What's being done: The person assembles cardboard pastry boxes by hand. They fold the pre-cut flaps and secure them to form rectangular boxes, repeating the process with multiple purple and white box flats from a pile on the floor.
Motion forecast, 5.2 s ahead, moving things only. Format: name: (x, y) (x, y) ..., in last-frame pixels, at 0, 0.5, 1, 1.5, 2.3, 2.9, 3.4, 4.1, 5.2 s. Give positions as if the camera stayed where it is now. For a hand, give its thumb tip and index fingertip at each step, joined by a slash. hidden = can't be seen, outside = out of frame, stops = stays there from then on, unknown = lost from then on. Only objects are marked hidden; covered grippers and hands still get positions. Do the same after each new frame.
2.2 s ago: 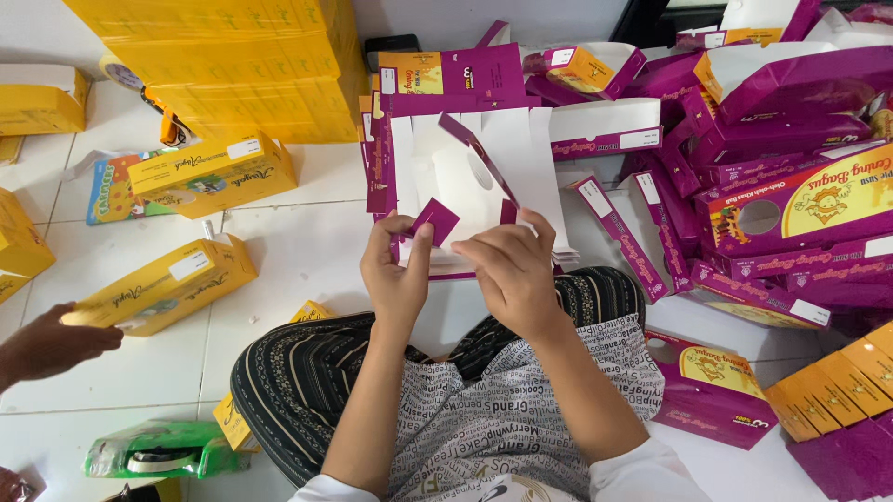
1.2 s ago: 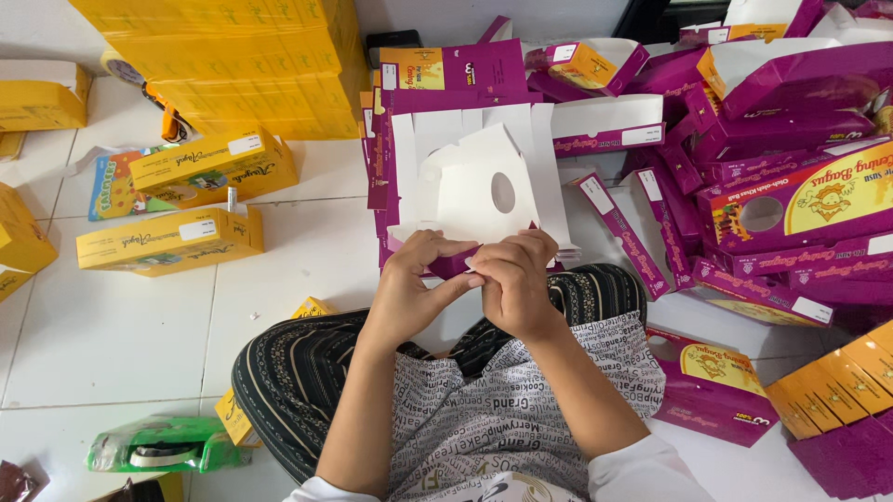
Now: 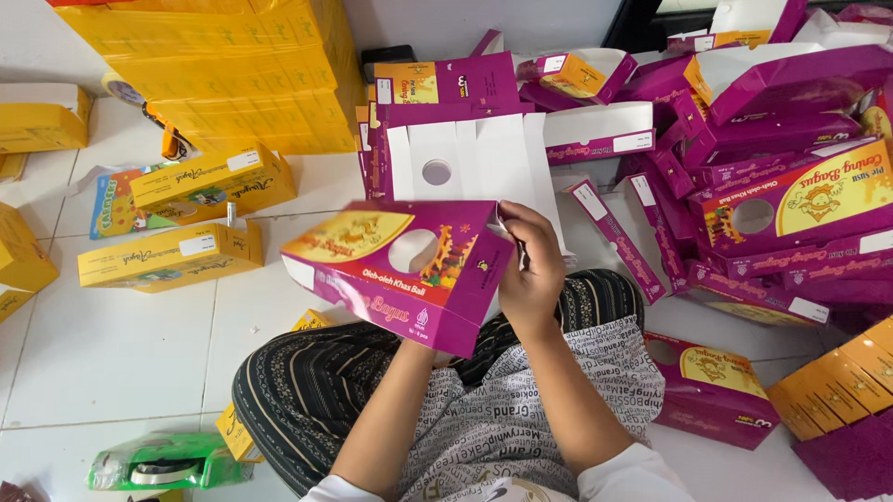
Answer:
purple and white pastry box: (402, 268) (425, 234) (445, 225) (438, 226) (512, 222) (636, 144) stops
purple and white pastry box: (472, 170) (472, 170) (472, 170) (472, 170) (472, 170) (472, 170) (482, 198) (531, 203) (424, 189)
left hand: (436, 232)/(420, 226) (488, 286)/(484, 259) (459, 281)/(482, 271) (483, 284)/(483, 259) (493, 310)/(501, 301) (419, 278)/(397, 254) (408, 279)/(394, 251) (478, 232)/(474, 234) (479, 260)/(481, 241)
right hand: (506, 235)/(498, 234) (495, 253)/(506, 232) (498, 250)/(502, 234) (499, 274)/(489, 273) (556, 290)/(561, 285) (558, 247)/(550, 234) (457, 276)/(457, 279) (497, 261)/(483, 254) (498, 255)/(513, 245)

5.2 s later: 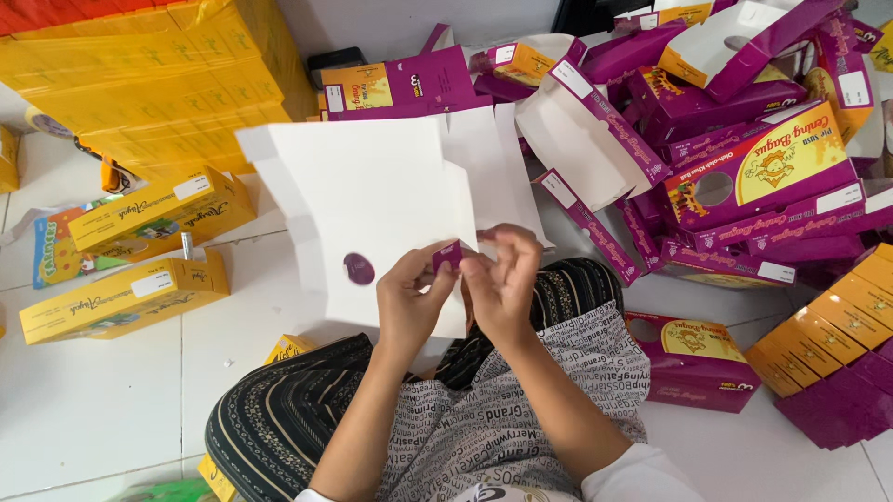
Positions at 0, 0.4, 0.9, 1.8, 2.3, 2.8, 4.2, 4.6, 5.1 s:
purple and white pastry box: (374, 216) (382, 233) (386, 234) (373, 305) (367, 200) (419, 187) (353, 246) (345, 302) (391, 190)
left hand: (449, 272)/(448, 252) (423, 264)/(433, 253) (424, 271)/(404, 241) (449, 283)/(443, 278) (439, 295)/(434, 265) (415, 276)/(427, 276) (417, 256)/(391, 240) (424, 276)/(421, 269) (406, 274)/(404, 256)
right hand: (466, 266)/(481, 254) (450, 260)/(447, 248) (444, 286)/(435, 269) (474, 270)/(465, 270) (471, 290)/(478, 227) (449, 272)/(453, 250) (438, 280)/(436, 276) (449, 273)/(438, 261) (444, 277)/(444, 257)

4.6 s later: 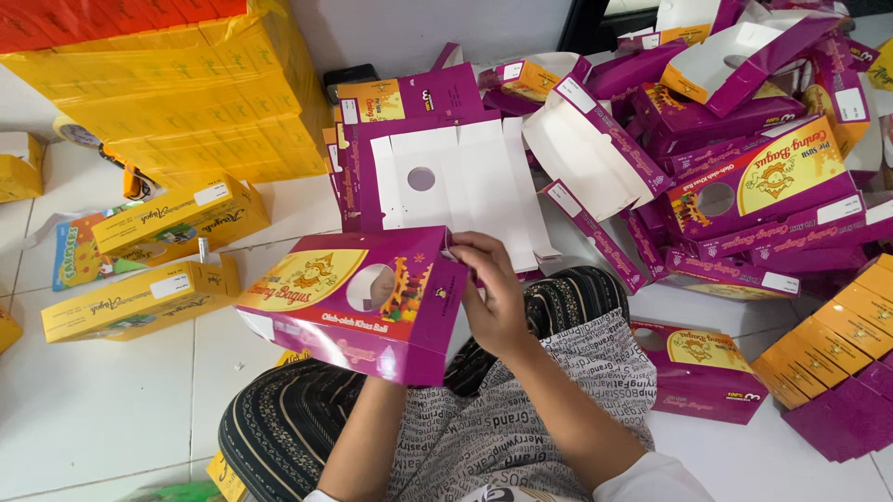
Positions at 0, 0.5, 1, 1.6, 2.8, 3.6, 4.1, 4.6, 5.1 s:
purple and white pastry box: (360, 300) (410, 191) (419, 237) (415, 259) (600, 56) stops
purple and white pastry box: (460, 188) (460, 188) (460, 188) (460, 188) (460, 188) (448, 202) (451, 202) (448, 185) (447, 167)
left hand: (435, 277)/(432, 271) (419, 273)/(417, 256) (454, 302)/(459, 295) (463, 330)/(464, 292) (431, 275)/(440, 267) (419, 292)/(395, 258) (419, 283)/(394, 264) (407, 269)/(401, 258) (423, 264)/(413, 253)
right hand: (460, 272)/(450, 260) (456, 277)/(456, 256) (469, 281)/(462, 279) (470, 315)/(464, 320) (621, 149)/(616, 123) (441, 281)/(426, 275) (444, 273)/(427, 277) (444, 255)/(436, 262) (439, 248)/(425, 252)

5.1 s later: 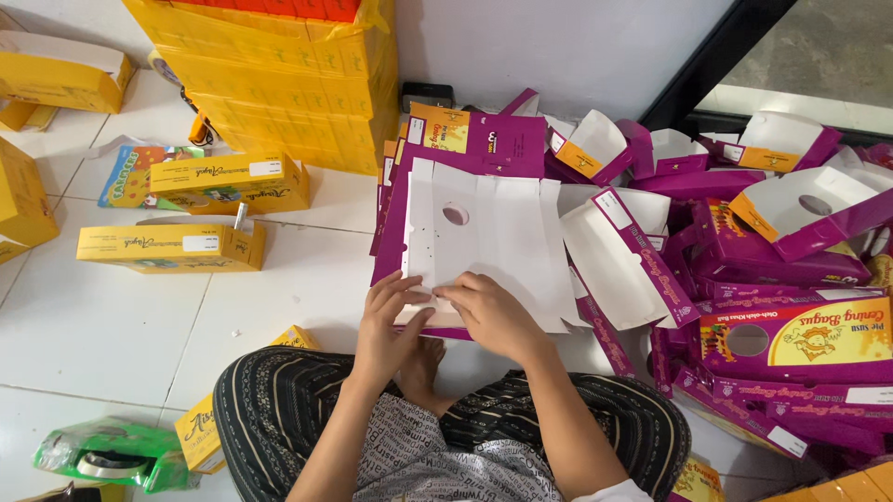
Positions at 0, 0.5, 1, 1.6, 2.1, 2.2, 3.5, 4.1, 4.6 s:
purple and white pastry box: (488, 244) (486, 239) (483, 203) (491, 258) (459, 208) (415, 225) (439, 282) (513, 261) (485, 272)
left hand: (436, 316)/(430, 303) (429, 290)/(407, 270) (425, 301)/(414, 277) (462, 300)/(465, 307) (489, 304)/(484, 279) (483, 274)/(475, 249) (492, 291)/(481, 280) (574, 250)/(577, 235) (568, 265)/(565, 248)
right hand: (456, 308)/(442, 306) (455, 294)/(457, 287) (468, 294)/(453, 291) (471, 297)/(463, 306) (492, 282)/(506, 272) (481, 293)/(485, 298) (484, 291)/(488, 277) (616, 260)/(608, 265) (599, 289)/(596, 257)

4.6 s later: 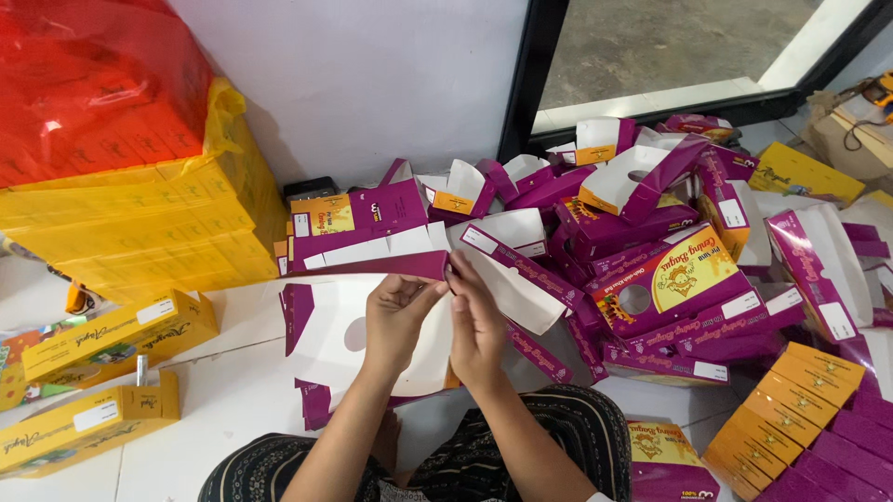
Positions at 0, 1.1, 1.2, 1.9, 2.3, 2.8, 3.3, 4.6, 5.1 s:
purple and white pastry box: (370, 328) (400, 226) (418, 204) (453, 264) (398, 241) (355, 285) (348, 340) (389, 280) (381, 285)
left hand: (445, 294)/(437, 280) (389, 266)/(401, 243) (402, 270)/(421, 254) (422, 304)/(435, 310) (430, 301)/(427, 299) (437, 314)/(412, 283) (406, 300)/(404, 318) (421, 322)/(417, 297) (427, 320)/(427, 299)
right hand: (458, 303)/(447, 279) (425, 313)/(438, 231) (436, 283)/(450, 220) (439, 308)/(435, 309) (441, 292)/(439, 270) (429, 305)/(437, 297) (446, 296)/(444, 294) (429, 312)/(421, 299) (434, 304)/(422, 299)

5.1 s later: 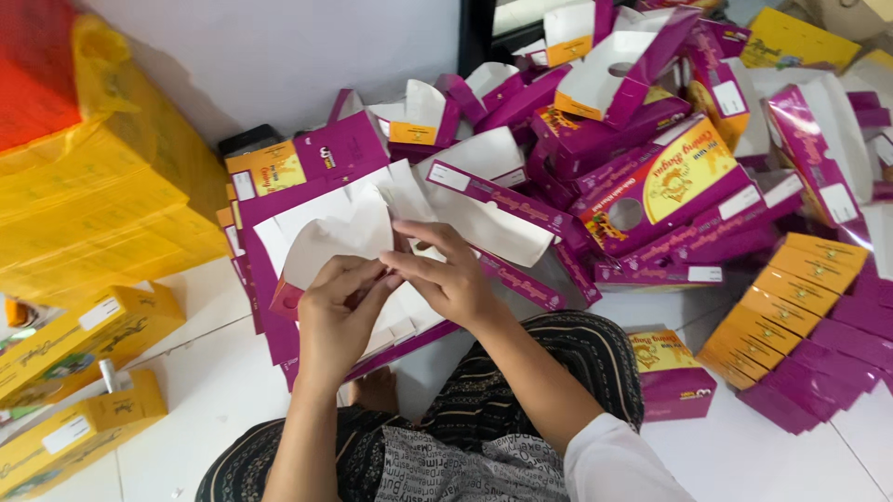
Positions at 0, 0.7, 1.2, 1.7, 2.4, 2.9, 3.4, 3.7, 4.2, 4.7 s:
purple and white pastry box: (338, 251) (327, 265) (321, 267) (321, 284) (692, 76) (616, 136) stops
purple and white pastry box: (363, 251) (363, 251) (363, 251) (363, 251) (363, 251) (363, 251) (367, 265) (371, 264) (352, 243) (409, 260)
left hand: (397, 287)/(392, 263) (372, 301)/(387, 288) (377, 295)/(389, 299) (377, 300)/(386, 318) (355, 278)/(353, 271) (325, 277)/(329, 269) (292, 284)/(301, 273) (273, 283)/(285, 277) (364, 332)/(350, 284) (353, 289)/(356, 291)
right hand: (401, 267)/(383, 266) (398, 285)/(385, 290) (398, 296)/(389, 298) (396, 304)/(394, 297) (672, 183)/(682, 165) (461, 227)/(462, 199) (356, 365)/(347, 363) (361, 346)/(368, 352) (423, 261)/(396, 252) (390, 300)/(384, 306)

